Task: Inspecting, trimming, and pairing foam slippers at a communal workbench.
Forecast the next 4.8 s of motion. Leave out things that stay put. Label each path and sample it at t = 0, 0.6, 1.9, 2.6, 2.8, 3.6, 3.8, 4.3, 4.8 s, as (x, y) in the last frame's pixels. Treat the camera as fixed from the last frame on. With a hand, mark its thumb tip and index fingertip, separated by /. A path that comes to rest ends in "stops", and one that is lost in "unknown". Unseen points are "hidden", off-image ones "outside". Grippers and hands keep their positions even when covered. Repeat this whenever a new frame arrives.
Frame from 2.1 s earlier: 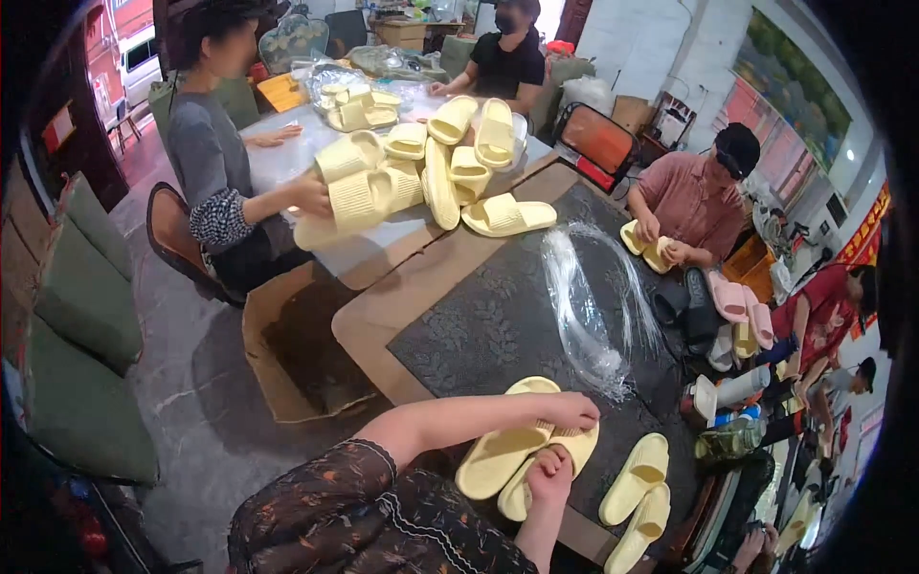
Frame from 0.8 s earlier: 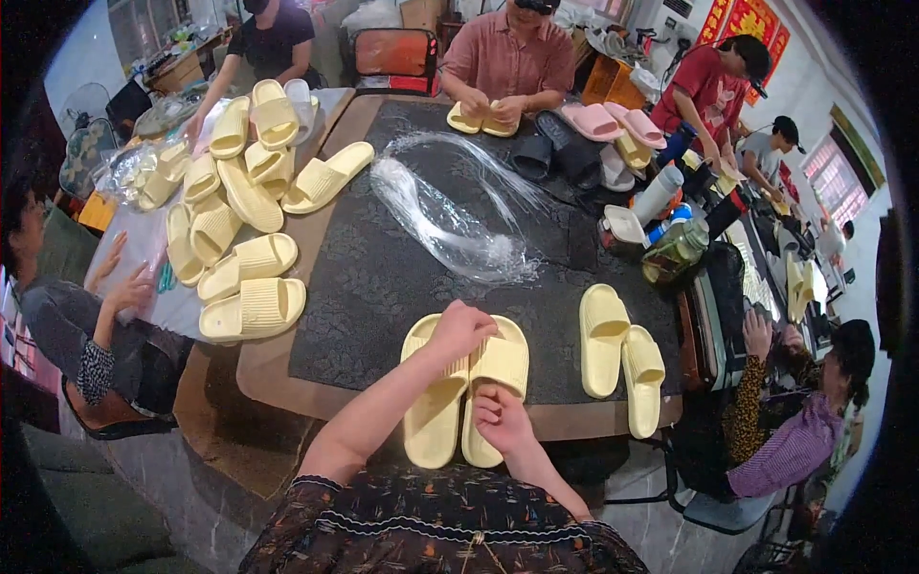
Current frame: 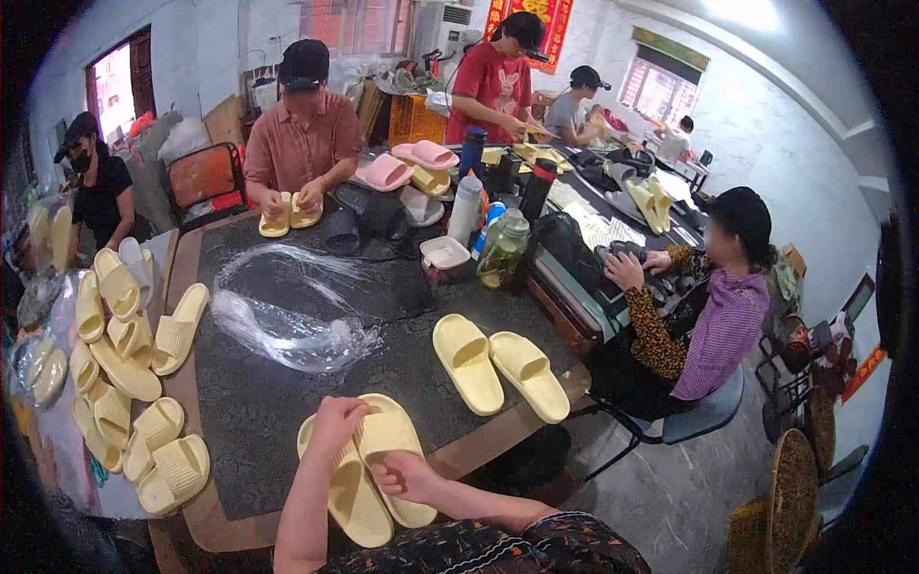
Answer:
left hand: (365, 409)/(365, 408) (362, 409)/(363, 410) (372, 410)/(373, 415) (334, 387)/(344, 390) (335, 390)/(345, 393) (326, 384)/(336, 384) (320, 383)/(327, 379) (327, 386)/(327, 377) (330, 386)/(331, 380)
right hand: (382, 458)/(378, 461) (411, 455)/(395, 459) (371, 457)/(377, 468) (383, 458)/(382, 474) (396, 459)/(387, 473) (343, 397)/(338, 389) (351, 386)/(348, 384) (346, 389)/(344, 387) (345, 391)/(343, 389)

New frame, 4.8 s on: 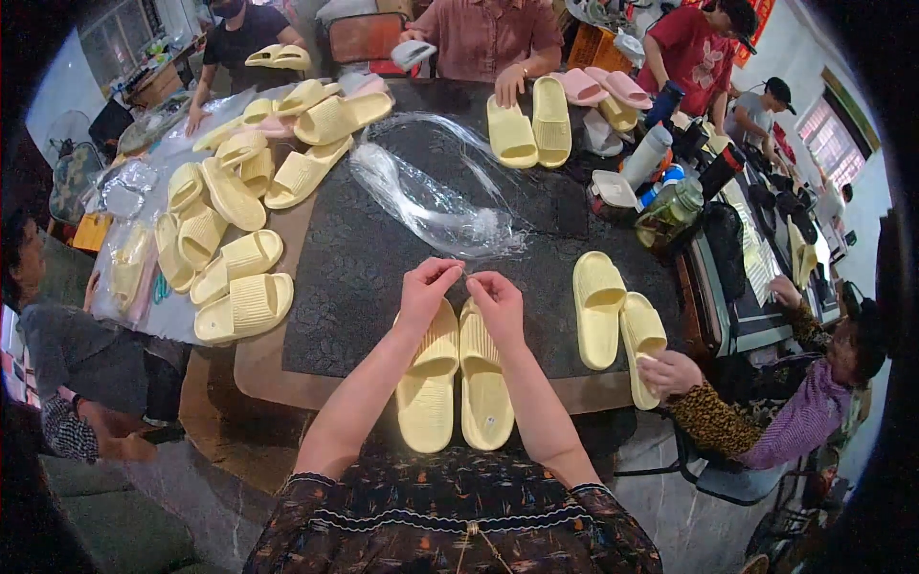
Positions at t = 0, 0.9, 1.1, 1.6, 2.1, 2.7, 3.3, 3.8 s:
yellow foam slipper: (428, 377) (428, 377) (428, 377) (428, 377) (428, 377) (428, 377) (424, 377) (584, 346)
yellow foam slipper: (485, 376) (485, 376) (485, 376) (485, 376) (485, 376) (485, 376) (483, 363) (627, 336)
left hand: (457, 271)/(461, 265) (461, 276)/(465, 272) (463, 280)/(464, 279) (467, 284)/(465, 287) (462, 284)/(460, 289) (454, 273)/(454, 279) (439, 258)/(446, 252) (204, 302)/(197, 282)
right hand: (471, 282)/(470, 279) (474, 282)/(475, 278) (474, 283)/(475, 279) (473, 282)/(472, 281) (468, 285)/(469, 284) (479, 287)/(483, 281) (449, 372)/(472, 371) (609, 338)/(620, 345)

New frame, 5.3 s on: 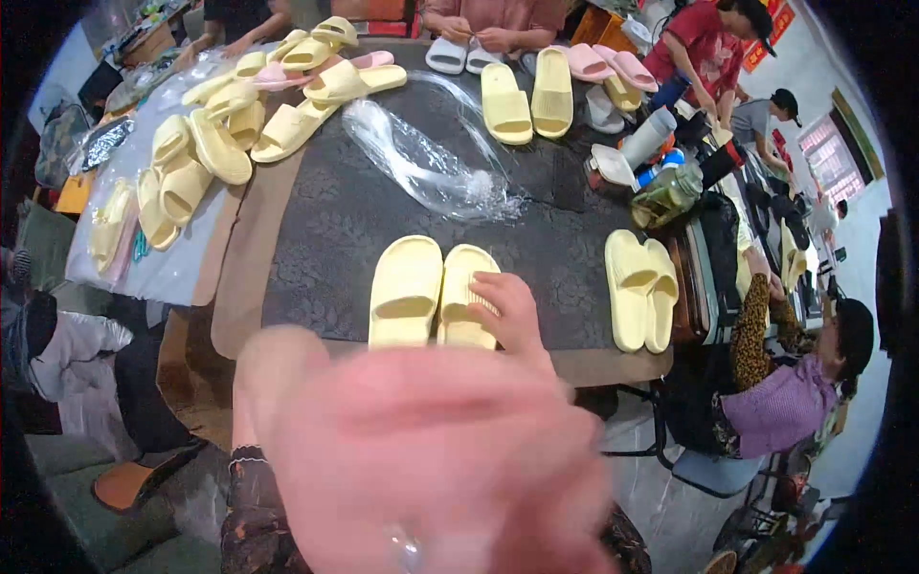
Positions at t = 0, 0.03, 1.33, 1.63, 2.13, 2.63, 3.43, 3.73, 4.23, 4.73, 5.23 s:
yellow foam slipper: (405, 297) (405, 297) (405, 297) (405, 297) (412, 318) stops
yellow foam slipper: (468, 301) (469, 312) (466, 324) stops
left hand: (475, 481)/(486, 470) (454, 471)/(465, 457) (372, 373)/(414, 352) (401, 262)/(399, 234) (444, 274)/(439, 255) (461, 238)/(463, 228) (461, 238)/(462, 236) stops
right hand: (468, 310)/(474, 289) (467, 309)/(472, 288) (471, 308)/(476, 290) (507, 276)/(510, 266) (487, 250)/(493, 244) (471, 240)/(475, 237) stops

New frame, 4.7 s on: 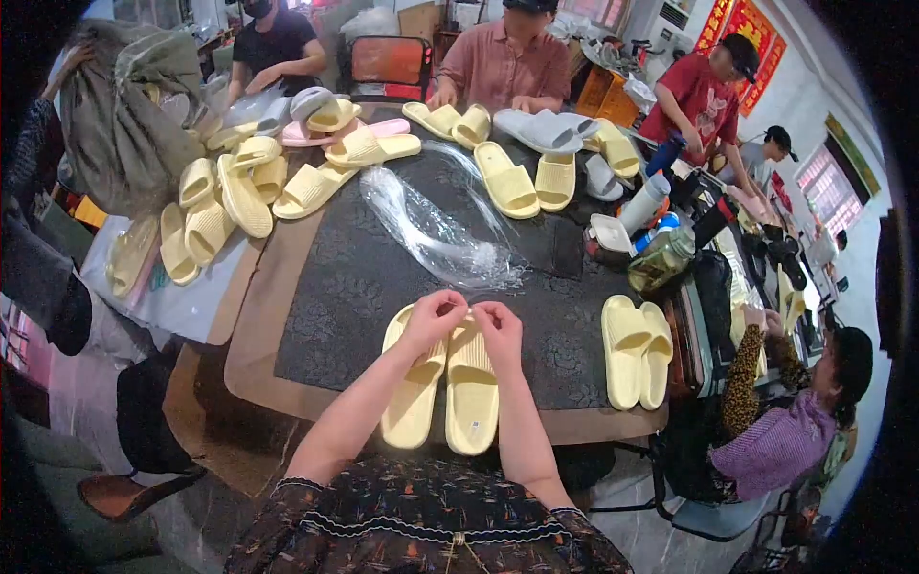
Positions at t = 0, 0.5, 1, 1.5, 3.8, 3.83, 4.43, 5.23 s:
yellow foam slipper: (412, 379) (412, 379) (412, 379) (412, 379) (416, 373) (414, 374) (560, 372) (634, 340)
yellow foam slipper: (472, 383) (472, 383) (472, 383) (472, 383) (471, 363) (469, 364) (616, 370) (670, 344)
yellow foam slipper: hidden hidden hidden hidden (320, 274) (321, 297) (355, 311) (369, 308)
yellow foam slipper: hidden hidden hidden hidden (261, 272) (261, 272) (261, 272) (291, 319)
left hand: (462, 306)/(462, 304) (462, 306)/(462, 305) (460, 304)/(460, 304) (465, 306)/(464, 304) (251, 317)/(262, 315) (247, 329)/(257, 327) (316, 357)/(310, 353) (318, 314)/(300, 288)
right hand: (477, 310)/(476, 309) (478, 309)/(477, 308) (480, 308)/(479, 307) (480, 308)/(479, 308) (442, 368)/(462, 375) (442, 368)/(462, 375) (588, 375)/(599, 382) (544, 373)/(551, 360)

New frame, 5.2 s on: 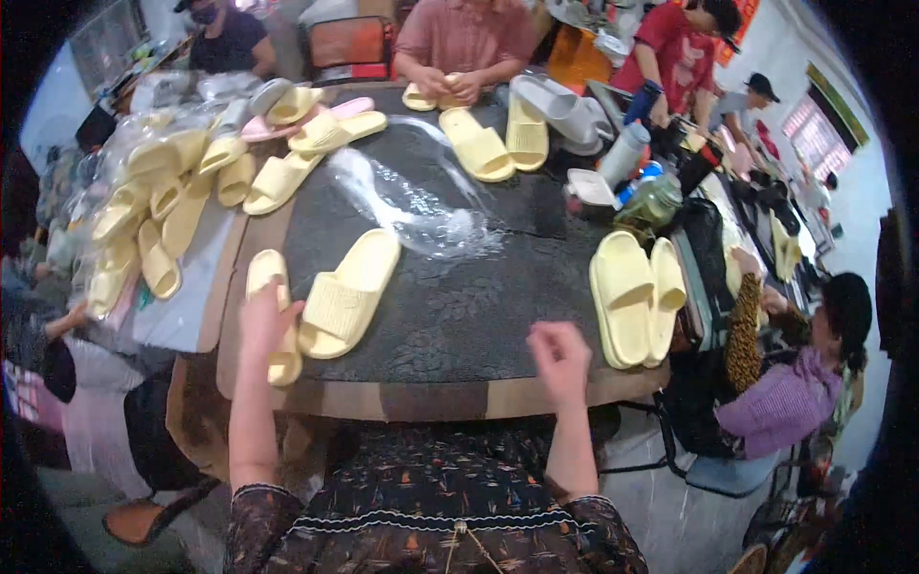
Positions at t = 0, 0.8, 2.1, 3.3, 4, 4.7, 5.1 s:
yellow foam slipper: (349, 293) (416, 302) (409, 363) (393, 358) stops
yellow foam slipper: (273, 316) (389, 380) (461, 344) stops
left hand: (299, 307)/(278, 284) (389, 304)/(406, 281) (420, 347)/(406, 317) (437, 311)/(440, 304) stops
right hand: (533, 339)/(539, 325) (420, 423)/(417, 379) (470, 329)/(459, 313) (452, 315)/(450, 297) (454, 304)/(452, 303) (461, 303)/(459, 299) (462, 304)/(460, 302)

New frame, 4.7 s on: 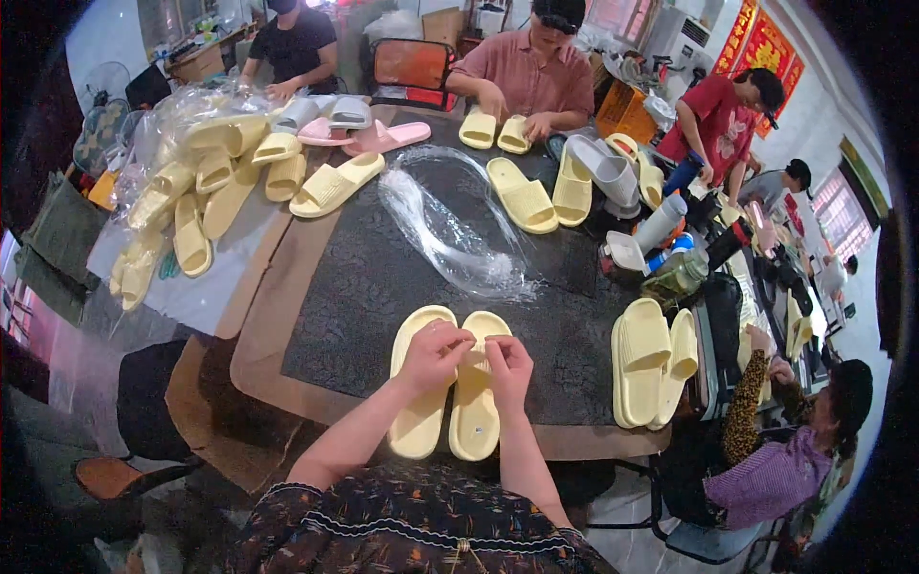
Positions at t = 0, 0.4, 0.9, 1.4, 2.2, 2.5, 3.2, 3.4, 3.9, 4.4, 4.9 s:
yellow foam slipper: (336, 185) (336, 185) (336, 185) (336, 185) (336, 185) (336, 185) (336, 185) (336, 185) (328, 186) (313, 249) (292, 380)
yellow foam slipper: hidden hidden hidden hidden hidden hidden (286, 176) (286, 176) (286, 176) (286, 176) (319, 269)
left hand: (468, 344)/(468, 340) (470, 347)/(471, 343) (473, 344)/(473, 339) (470, 348)/(470, 342) (471, 348)/(469, 343) (471, 347)/(468, 343) (462, 324)/(463, 324) (433, 286)/(433, 281) (364, 207)/(354, 178) (327, 265)/(308, 260) (276, 403)/(270, 400)

